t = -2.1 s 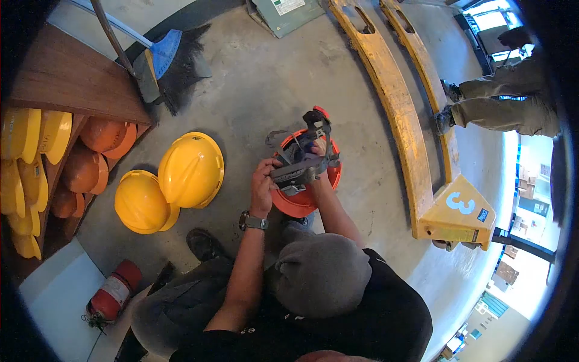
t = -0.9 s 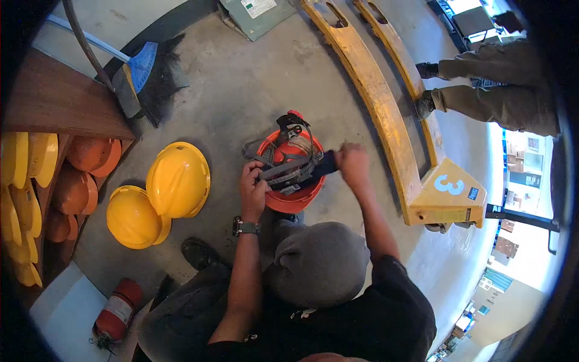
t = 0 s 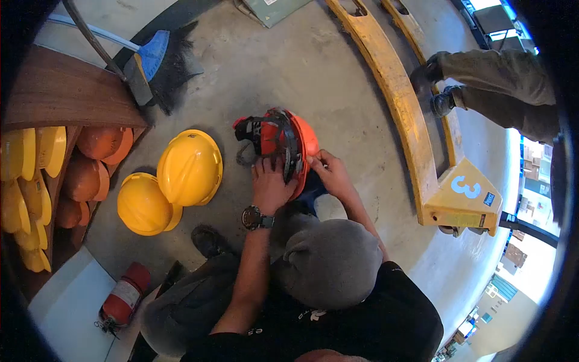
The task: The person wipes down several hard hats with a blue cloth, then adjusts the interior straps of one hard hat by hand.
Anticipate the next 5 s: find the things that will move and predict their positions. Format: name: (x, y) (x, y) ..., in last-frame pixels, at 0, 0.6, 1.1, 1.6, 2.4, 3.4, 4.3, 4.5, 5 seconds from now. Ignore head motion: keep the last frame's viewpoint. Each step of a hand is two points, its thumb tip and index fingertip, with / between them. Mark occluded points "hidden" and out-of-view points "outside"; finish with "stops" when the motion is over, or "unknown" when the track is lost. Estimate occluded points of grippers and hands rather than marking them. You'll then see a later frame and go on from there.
orange hard hat with gray straps: (288, 148) (290, 148) (286, 147) (281, 152) (276, 166) (269, 167) (271, 166) (268, 168) (263, 171)
blue cloth: (314, 183) (321, 179) (318, 182) (311, 188) (311, 194) (311, 175) (310, 176) (307, 177) (298, 183)
left hand: (291, 177)/(279, 154) (295, 173)/(277, 158) (305, 168)/(303, 161) (302, 172)/(302, 168) (300, 189)/(290, 183) (296, 158)/(296, 149) (298, 151)/(297, 158) (293, 152)/(291, 157) (279, 161)/(278, 159)
right hand: (308, 161)/(318, 166) (317, 157)/(320, 162) (314, 161)/(317, 165) (309, 168)/(312, 172) (306, 173)/(309, 180) (308, 150)/(306, 148) (307, 150)/(307, 148) (303, 152)/(303, 150) (292, 159)/(295, 157)

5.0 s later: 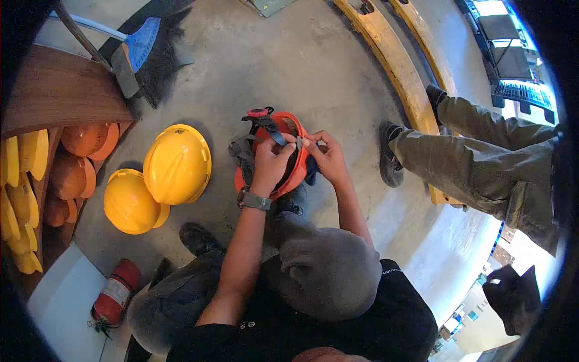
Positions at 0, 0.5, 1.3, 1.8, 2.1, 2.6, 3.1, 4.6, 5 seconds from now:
orange hard hat with gray straps: (272, 156) (271, 155) (273, 158) (276, 162) (275, 163) (272, 166) (272, 165) (278, 151) (272, 141)
blue cloth: (311, 169) (311, 168) (311, 171) (312, 173) (312, 175) (318, 175) (323, 176) hidden hidden
left hand: (291, 143)/(290, 142) (304, 144)/(296, 148) (298, 147)/(295, 149) (299, 150)/(297, 152) (302, 153)/(300, 155) (315, 161)/(306, 162) (315, 171)/(311, 161) (259, 133)/(256, 123) (251, 121)/(248, 118)
right hand: (305, 142)/(307, 142) (306, 143)/(306, 142) (308, 144)/(310, 148) (306, 147)/(308, 150) (309, 148)/(308, 151) (312, 143)/(316, 147) (308, 158)/(316, 167) (291, 114)/(295, 107) (283, 108)/(285, 100)

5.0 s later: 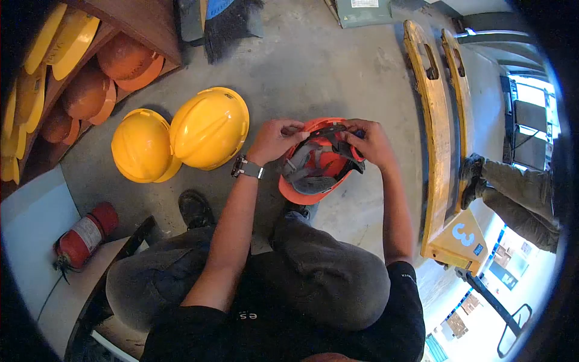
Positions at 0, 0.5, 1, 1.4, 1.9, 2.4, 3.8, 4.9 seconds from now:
orange hard hat with gray straps: (318, 160) (325, 166) (330, 185) (330, 183) (325, 171) (325, 172) (336, 179) (339, 173)
blue cloth: hidden hidden hidden (369, 156) (375, 240) (374, 210) (361, 180) (364, 161)
left hand: (307, 135)/(303, 128) (297, 155)/(292, 142) (309, 212)/(305, 202) (312, 203)/(312, 193) (299, 187)/(296, 181) (294, 189)/(282, 149) (309, 192)/(305, 173) (313, 167)/(315, 151)
right hand: (342, 136)/(344, 129) (352, 124)/(356, 126) (363, 133)/(363, 145) (383, 143)/(380, 149) (339, 217)/(352, 208) (357, 204)/(370, 193) (319, 165)/(328, 167) (340, 153)/(334, 157)

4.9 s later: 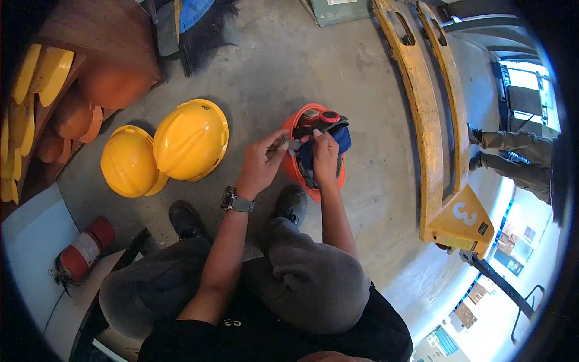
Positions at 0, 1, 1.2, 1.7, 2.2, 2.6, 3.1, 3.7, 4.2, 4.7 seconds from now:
left hand: (287, 148)/(288, 132) (284, 149)/(287, 130) (284, 149)/(286, 130) (285, 151)/(286, 131) (288, 149)/(286, 135) (288, 150)/(286, 139) (283, 161)/(280, 137) (284, 146)/(282, 138) stops
right hand: (314, 132)/(309, 138) (306, 142)/(307, 150) (312, 143)/(306, 146) (318, 146)/(309, 145) (311, 144)/(306, 148) (304, 143)/(304, 150) (290, 151)/(301, 159) (290, 157)/(293, 148) (292, 153)/(295, 149) (293, 154)/(298, 152)

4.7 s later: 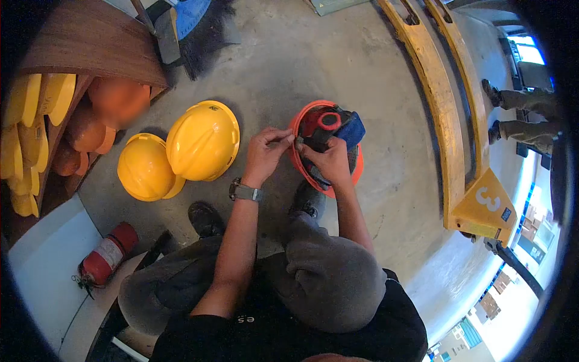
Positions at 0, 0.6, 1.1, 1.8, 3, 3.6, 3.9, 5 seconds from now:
orange hard hat with gray straps: (326, 148) (326, 145) (325, 150) (330, 148) (330, 150) (326, 159) (324, 145) (318, 162)
blue cloth: (351, 130) (348, 126) (349, 136) (351, 139) (352, 137) (355, 151) (343, 136) (339, 162)
left hand: (293, 138)/(292, 132) (294, 138)/(293, 134) (291, 138)/(288, 134) (299, 142)/(300, 129) (302, 146)/(302, 135) (297, 139)/(295, 132) (290, 132)/(286, 127) (285, 133)/(284, 128)
right hand: (303, 147)/(309, 144) (300, 152)/(306, 147) (298, 152)/(303, 147) (306, 153)/(314, 144) (307, 150)/(309, 137) (300, 147)/(305, 144) (304, 160)/(309, 151) (348, 140)/(346, 133)

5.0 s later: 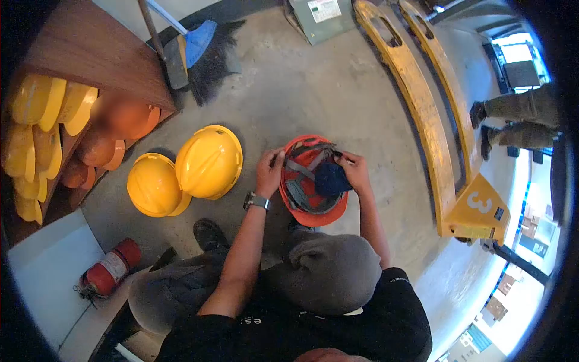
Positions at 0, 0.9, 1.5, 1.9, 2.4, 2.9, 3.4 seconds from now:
orange hard hat with gray straps: (313, 179) (311, 180) (304, 188) (308, 185) (309, 179) (308, 162) (289, 143)
blue cloth: (332, 178) (332, 155) (331, 141) (340, 151) (351, 165) (356, 176) (343, 146)
left hand: (283, 154)/(282, 150) (285, 154)/(289, 147) (277, 159)/(279, 151) (279, 162)/(279, 157) (276, 159)/(276, 154) (261, 146)/(273, 142) (243, 148)/(267, 141)
right hand: (339, 159)/(337, 152) (290, 147)/(300, 141) (281, 150)/(291, 142) (304, 126)/(306, 123) (347, 171)/(347, 174) (337, 193)/(347, 183) (335, 177)/(341, 153)

